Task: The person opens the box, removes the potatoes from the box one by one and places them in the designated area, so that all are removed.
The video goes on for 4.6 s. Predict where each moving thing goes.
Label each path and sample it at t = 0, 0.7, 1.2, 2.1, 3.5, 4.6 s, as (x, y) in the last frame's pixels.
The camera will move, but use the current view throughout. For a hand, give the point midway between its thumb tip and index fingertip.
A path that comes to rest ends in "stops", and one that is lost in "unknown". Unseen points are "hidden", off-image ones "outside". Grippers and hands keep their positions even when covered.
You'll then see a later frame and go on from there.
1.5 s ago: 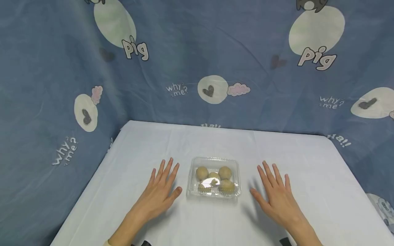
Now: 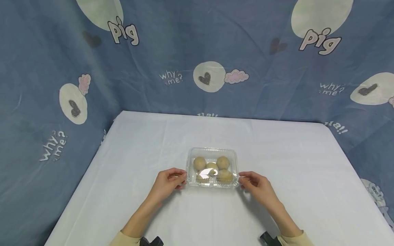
left hand: (181, 175) (182, 174) (181, 177) (195, 188) (204, 187) (203, 186)
right hand: (233, 176) (233, 177) (233, 182) (223, 187) (228, 187) (228, 184)

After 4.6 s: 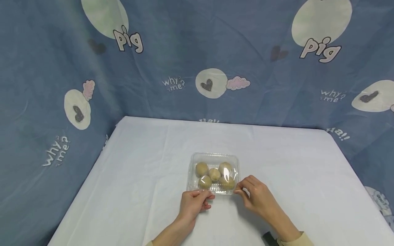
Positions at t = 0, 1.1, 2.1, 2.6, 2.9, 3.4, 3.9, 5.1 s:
left hand: (205, 193) (213, 191) (213, 192) (213, 193) (213, 193) (201, 192) (191, 188) (188, 190)
right hand: (230, 190) (231, 193) (230, 191) (232, 188) (232, 190) (233, 190) (225, 192) (216, 189)

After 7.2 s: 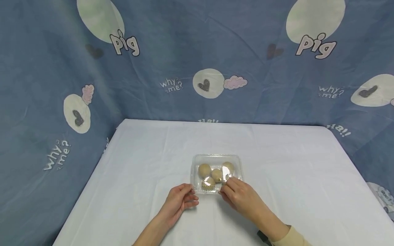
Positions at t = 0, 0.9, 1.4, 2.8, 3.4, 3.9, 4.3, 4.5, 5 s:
right hand: (215, 189) (207, 189) (208, 189) (212, 190) (212, 189) (204, 188) stops

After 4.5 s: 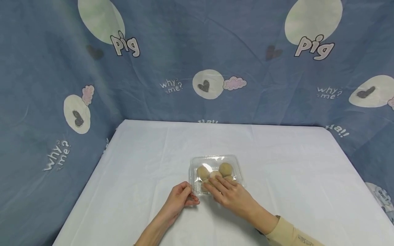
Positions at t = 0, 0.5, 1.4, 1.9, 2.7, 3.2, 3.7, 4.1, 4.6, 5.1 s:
small yellow potato: (229, 182) (229, 182) (229, 182) (229, 182) (229, 182) (229, 182) (229, 182) (229, 182) (229, 190) (229, 190)
right hand: (203, 186) (203, 186) (220, 165) (235, 157) (232, 172) (233, 172) (228, 177) (223, 184) (222, 187) (221, 188)

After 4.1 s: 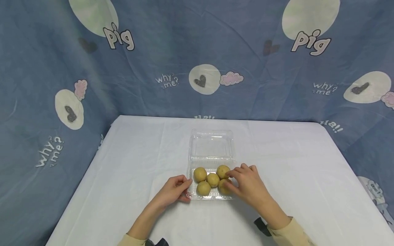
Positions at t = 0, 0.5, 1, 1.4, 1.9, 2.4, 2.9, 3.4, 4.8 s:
small yellow potato: (225, 187) (225, 186) (225, 187) (224, 187) (225, 187) (225, 186) (227, 180) (228, 179) (246, 170)
right hand: (219, 180) (219, 183) (217, 184) (217, 187) (217, 187) (216, 186) (216, 181) (218, 179) (237, 168)

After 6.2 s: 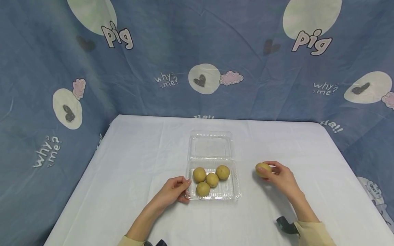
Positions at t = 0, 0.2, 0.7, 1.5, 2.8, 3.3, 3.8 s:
small yellow potato: (263, 170) (265, 171) (266, 173) (268, 174) stops
right hand: (254, 165) (256, 166) (257, 168) (262, 168) (270, 175) (268, 182) (254, 185)

